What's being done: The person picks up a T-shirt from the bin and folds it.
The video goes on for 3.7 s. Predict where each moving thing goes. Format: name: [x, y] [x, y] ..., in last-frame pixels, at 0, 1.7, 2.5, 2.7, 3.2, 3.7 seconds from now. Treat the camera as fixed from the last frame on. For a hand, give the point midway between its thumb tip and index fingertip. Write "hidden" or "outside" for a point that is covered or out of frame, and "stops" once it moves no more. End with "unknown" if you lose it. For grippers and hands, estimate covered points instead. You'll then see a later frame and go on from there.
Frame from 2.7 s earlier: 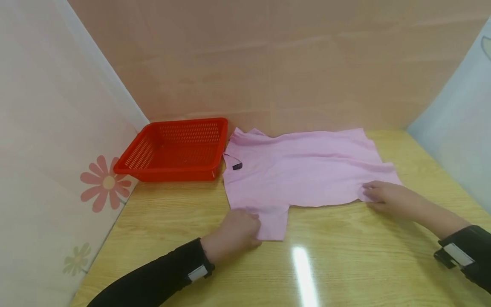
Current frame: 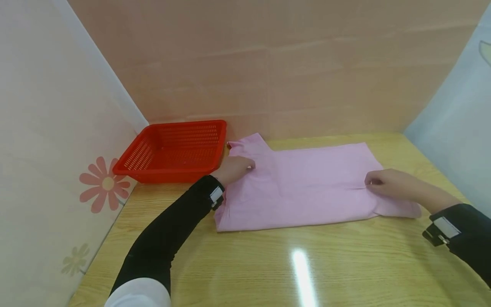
left hand: [256, 167] [262, 211] unknown
right hand: [375, 189] [414, 185] [381, 186] [375, 199] [374, 205] [367, 179]

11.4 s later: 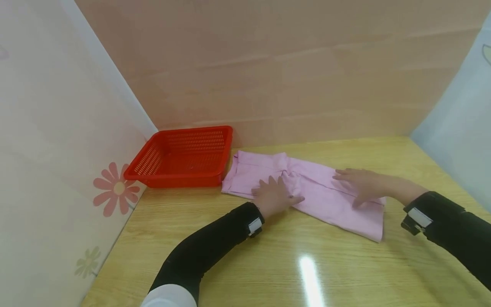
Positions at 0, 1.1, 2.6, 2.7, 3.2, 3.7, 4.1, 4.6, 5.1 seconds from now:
pink T-shirt: [304, 188] [289, 188] [287, 188] [288, 188] [287, 189] [286, 182] stops
left hand: [296, 188] [281, 186] [285, 200] [284, 200] [283, 194] [284, 187] [280, 190] [264, 215] [261, 229]
right hand: [349, 194] [310, 208] [306, 187] [307, 190] [307, 193] [307, 183] [310, 187] [327, 237] [326, 238]

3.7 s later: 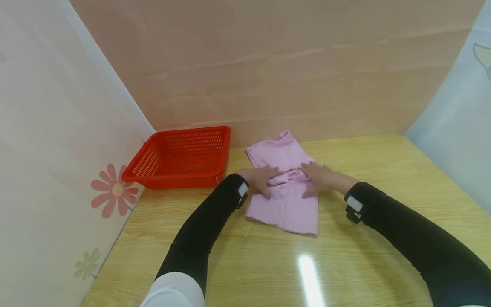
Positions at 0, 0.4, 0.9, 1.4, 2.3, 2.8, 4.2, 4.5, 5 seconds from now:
pink T-shirt: [285, 182] [286, 182] [287, 182] [288, 182] [288, 182] [292, 188] [286, 186] stops
left hand: [282, 186] [279, 190] [263, 214] [260, 228] [265, 214] [265, 216] [262, 168] [261, 172] [260, 175]
right hand: [305, 182] [308, 186] [325, 235] [324, 236] [358, 202] [375, 208] [312, 164] [313, 168] [315, 169]

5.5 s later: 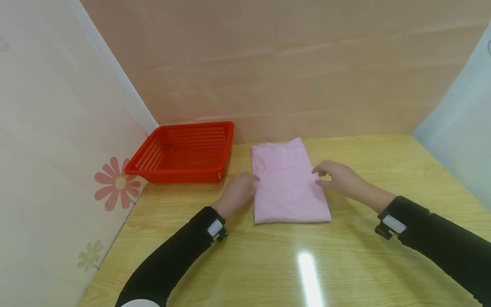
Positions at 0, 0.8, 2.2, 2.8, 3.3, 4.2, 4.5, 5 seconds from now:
pink T-shirt: [288, 184] [287, 186] [286, 173] [292, 183] [291, 178] [291, 182] stops
left hand: [261, 185] [259, 225] [258, 190] [257, 168] [258, 153] [263, 169] [264, 171] [273, 176]
right hand: [321, 180] [333, 226] [337, 186] [341, 164] [326, 149] [319, 159] [319, 160] [320, 169]

